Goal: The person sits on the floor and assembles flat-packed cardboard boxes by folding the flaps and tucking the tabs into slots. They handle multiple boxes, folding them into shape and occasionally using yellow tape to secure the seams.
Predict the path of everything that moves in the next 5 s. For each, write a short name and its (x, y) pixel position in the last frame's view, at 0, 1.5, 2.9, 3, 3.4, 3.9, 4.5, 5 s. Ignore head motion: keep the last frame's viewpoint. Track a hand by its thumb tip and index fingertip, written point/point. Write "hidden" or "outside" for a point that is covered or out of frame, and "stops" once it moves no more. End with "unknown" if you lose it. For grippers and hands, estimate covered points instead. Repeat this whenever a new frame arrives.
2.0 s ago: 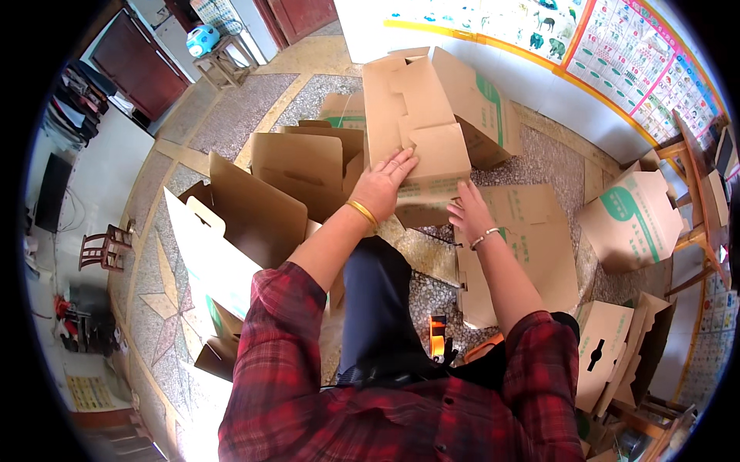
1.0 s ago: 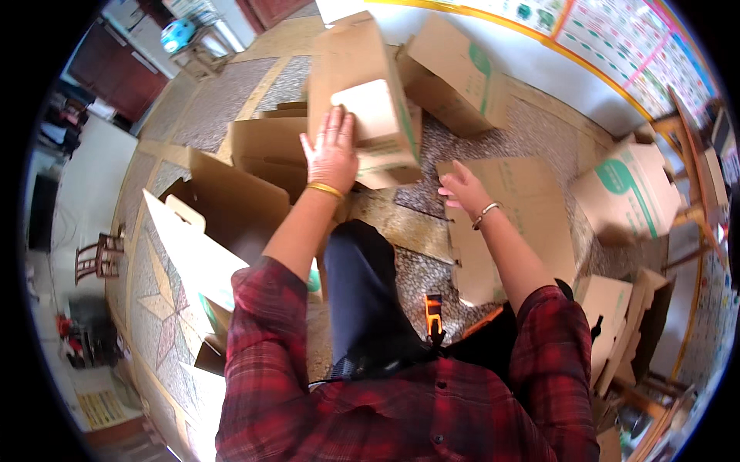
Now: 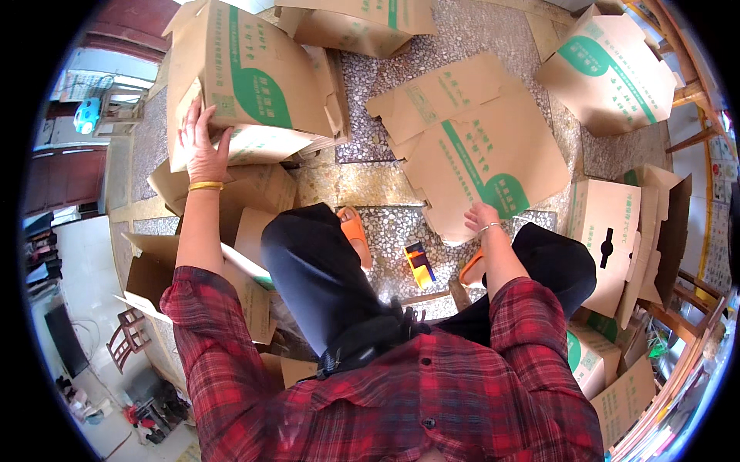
brown cardboard box with green print: (472, 148) (499, 125) (464, 211) (456, 208) (443, 211) (487, 229) (483, 226) (489, 210)
left hand: (230, 129)/(213, 105) (335, 163)/(313, 129) (399, 208)/(418, 204) (399, 216)/(419, 198) (395, 208)/(411, 194) (435, 258)/(446, 250) (467, 266)/(468, 262) (350, 185)/(363, 173)
right hand: (472, 201)/(472, 201) (554, 175)/(547, 166) (490, 322)/(505, 265) (489, 315)/(498, 266) (555, 231)/(558, 222) (597, 144)/(597, 141) (570, 169)/(567, 162) (576, 161)/(575, 157)

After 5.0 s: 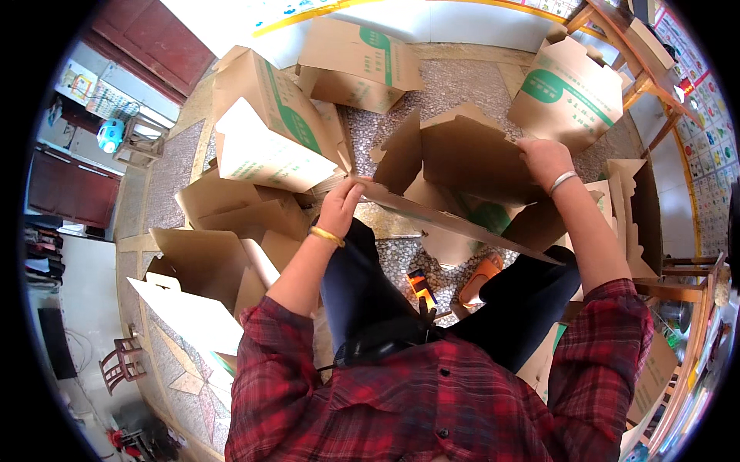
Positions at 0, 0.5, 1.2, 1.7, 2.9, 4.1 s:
brown cardboard box with green print: (460, 187) (464, 184) (476, 185) (473, 185) (479, 189) (481, 194)
left hand: (360, 185)/(368, 180) (384, 160)/(375, 169) (387, 215)/(398, 200) (376, 222)/(399, 217) (363, 204)/(385, 190) (375, 202)/(376, 201)
right hand: (526, 153)/(526, 151) (516, 152)/(513, 153) (523, 152)/(525, 147) (527, 160)/(523, 160) (503, 222)/(496, 185) (502, 204)/(503, 206)

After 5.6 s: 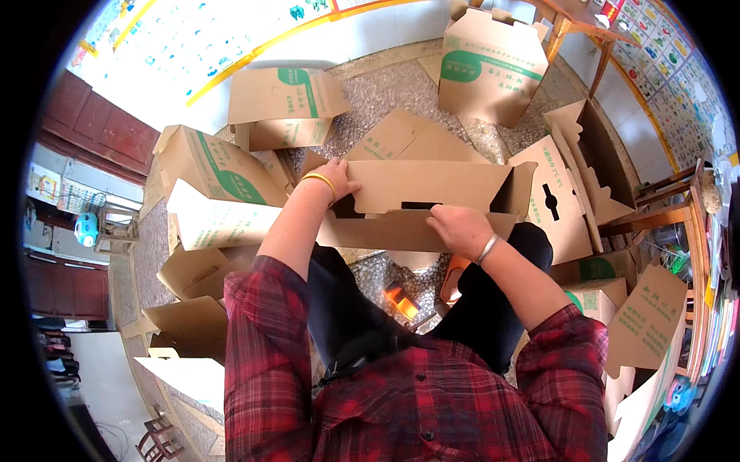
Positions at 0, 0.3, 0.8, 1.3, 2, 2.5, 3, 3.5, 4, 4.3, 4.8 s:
brown cardboard box with green print: (422, 204) (417, 201) (419, 196) (421, 189) (427, 185) (429, 183) (433, 185) (432, 186) (433, 179) stops
left hand: (360, 188)/(342, 162) (349, 183)/(335, 166) (345, 176)/(359, 168) (376, 200)/(364, 169) (376, 201)/(383, 178) (353, 198)/(330, 169) (364, 201)/(347, 170) (407, 218)/(377, 177) (412, 218)/(382, 174) unknown
right hand: (429, 221)/(437, 221) (455, 212)/(464, 210) (457, 201)/(466, 199) (454, 187)/(470, 183) (456, 189)/(452, 168) (457, 185)/(455, 164) (459, 189)/(456, 167) (458, 190)/(455, 167) (487, 193)/(484, 165) (533, 160)/(540, 144) (496, 182)/(496, 160)

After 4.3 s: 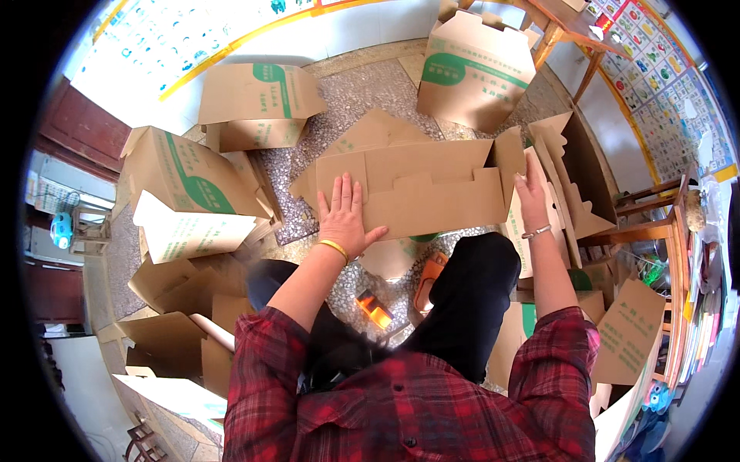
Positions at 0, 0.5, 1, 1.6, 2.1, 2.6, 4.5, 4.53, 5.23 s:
brown cardboard box with green print: (414, 189) (408, 191) (404, 189) (380, 217) (381, 230) (370, 224) (376, 219) stops
right hand: (515, 175)/(522, 157) (474, 195)/(475, 172) (470, 172)/(477, 164) (452, 199)/(466, 184) (451, 219)/(467, 201) (438, 209)/(434, 176) (422, 207)/(422, 172) stops

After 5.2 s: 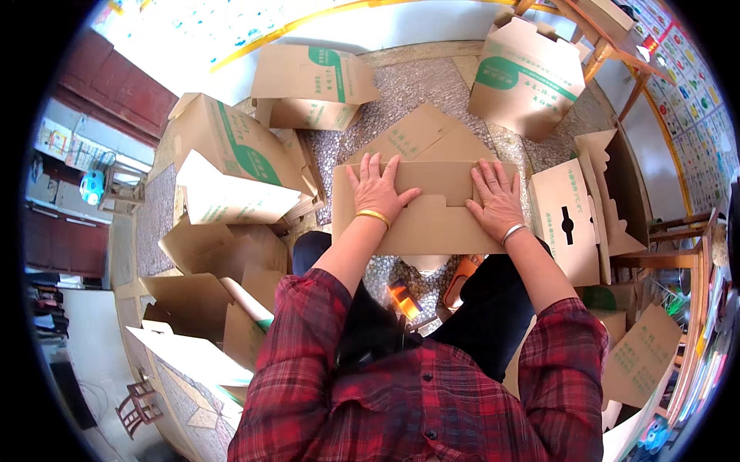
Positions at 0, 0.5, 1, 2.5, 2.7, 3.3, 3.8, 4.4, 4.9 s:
brown cardboard box with green print: (425, 207) (424, 207) (427, 210) (423, 217) (422, 220) (422, 226) (426, 224) (433, 213) (431, 212)
left hand: (418, 192)/(395, 157) (402, 194)/(387, 159) (395, 204)/(397, 168) (364, 200)/(372, 178) (367, 197)/(372, 175) (362, 198)/(367, 174) (368, 227)/(374, 191) (371, 207)/(382, 187) (376, 231)/(385, 203)
right hand: (470, 203)/(476, 170) (498, 196)/(502, 180) (501, 197)/(516, 177) (444, 226)/(446, 209) (443, 234)/(444, 222) (441, 266)/(440, 258) (444, 248)/(441, 231) (437, 256)/(432, 224) (461, 275)/(454, 250)

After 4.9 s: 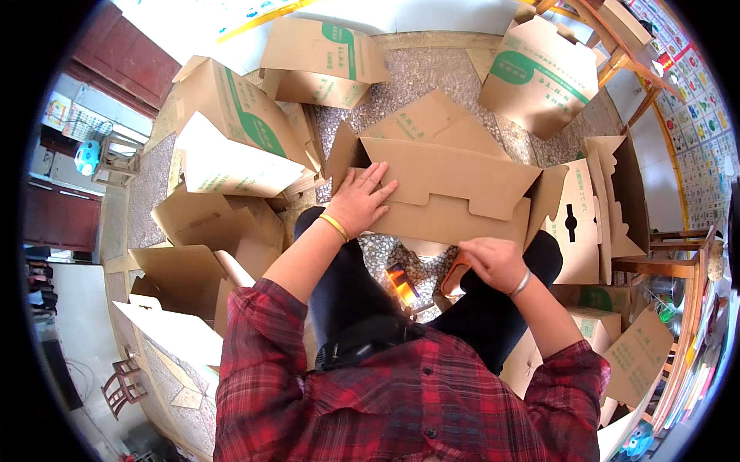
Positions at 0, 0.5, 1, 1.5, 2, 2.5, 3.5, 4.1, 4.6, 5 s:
brown cardboard box with green print: (442, 194) (443, 192) (444, 191) (441, 194) (446, 195) (425, 193) (424, 181) (421, 192) stops
left hand: (383, 210)/(394, 182) (336, 173)/(326, 139) (402, 214)/(389, 164) (398, 214)/(390, 168) (386, 172)/(366, 138) (361, 168)/(335, 146) (364, 162)/(334, 147) (363, 177)/(327, 156) (358, 175)/(339, 143) (357, 176)/(350, 145)

